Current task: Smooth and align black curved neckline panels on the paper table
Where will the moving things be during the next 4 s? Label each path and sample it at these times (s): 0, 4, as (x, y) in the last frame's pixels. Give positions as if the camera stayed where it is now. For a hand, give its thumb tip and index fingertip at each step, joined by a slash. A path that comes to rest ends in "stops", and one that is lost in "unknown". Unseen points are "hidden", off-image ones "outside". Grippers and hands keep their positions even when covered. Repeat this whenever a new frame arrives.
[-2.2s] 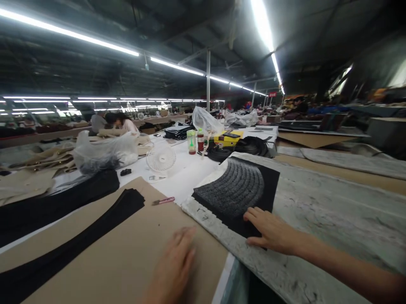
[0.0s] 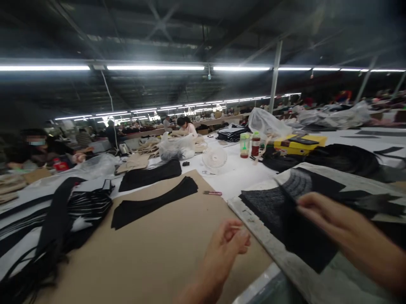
black curved fabric panel: (304, 235) (157, 300)
right hand: (277, 211)/(277, 218) (120, 242)/(121, 257)

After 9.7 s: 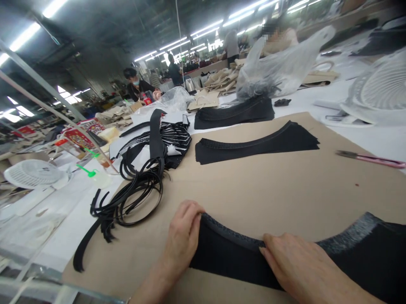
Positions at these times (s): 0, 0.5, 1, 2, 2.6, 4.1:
black curved fabric panel: (270, 267) (265, 265) (267, 265) (280, 272) (282, 270) (276, 264)
thin black strip: (263, 253) (264, 251) (265, 250) (281, 254) (285, 255) (281, 256)
left hand: (198, 215)/(206, 217) (207, 248)/(226, 235) (210, 242)/(224, 234) (254, 267)/(271, 253) (256, 266)/(280, 255) unknown
right hand: (270, 247)/(269, 261) (274, 249)/(269, 257) (272, 247)/(270, 258) (316, 256)/(328, 272) (311, 253)/(321, 261) (358, 252)/(362, 246)

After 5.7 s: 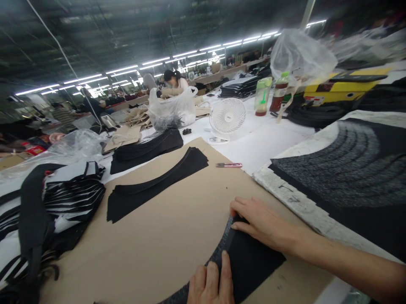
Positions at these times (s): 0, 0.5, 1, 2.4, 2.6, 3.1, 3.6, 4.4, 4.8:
black curved fabric panel: (219, 279) (196, 300) outside outside outside outside outside outside outside
thin black strip: (209, 272) (189, 294) (188, 295) outside outside outside outside outside outside
right hand: (235, 225)/(236, 220) (246, 230)/(233, 226) unknown

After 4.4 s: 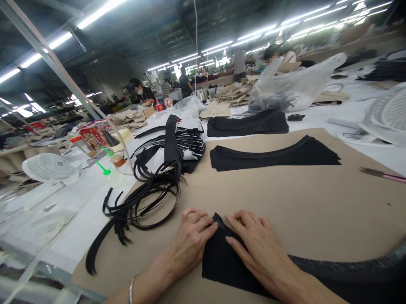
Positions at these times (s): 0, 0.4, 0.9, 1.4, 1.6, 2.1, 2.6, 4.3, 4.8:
black curved fabric panel: (304, 283) (303, 282) (304, 280) (304, 280) (306, 280) (301, 277) (300, 273) (283, 269) (290, 274)
left hand: (210, 232)/(221, 227) (214, 221)/(223, 217) (215, 218)/(224, 223) (217, 222)/(222, 222) (213, 221)/(220, 222) (208, 231)/(219, 226) (208, 234)/(218, 226) (206, 235)/(214, 230) (206, 236)/(214, 230)

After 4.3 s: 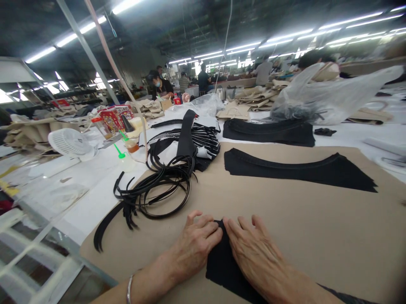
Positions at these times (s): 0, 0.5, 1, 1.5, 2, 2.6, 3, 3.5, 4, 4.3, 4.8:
black curved fabric panel: (304, 296) (311, 302) outside outside outside outside outside outside outside outside outside
thin black strip: hidden hidden (347, 302) (333, 299) (322, 293) (328, 297) (315, 294) (315, 297) outside (321, 301) outside
left hand: (217, 238)/(225, 234) (215, 239)/(224, 234) (239, 243)/(251, 244) (251, 257)/(267, 265) (255, 257)/(270, 270) (239, 280)/(269, 269) (274, 281)/(293, 281) (276, 282)/(297, 294) (279, 299)/(297, 278) (300, 302)/outside outside

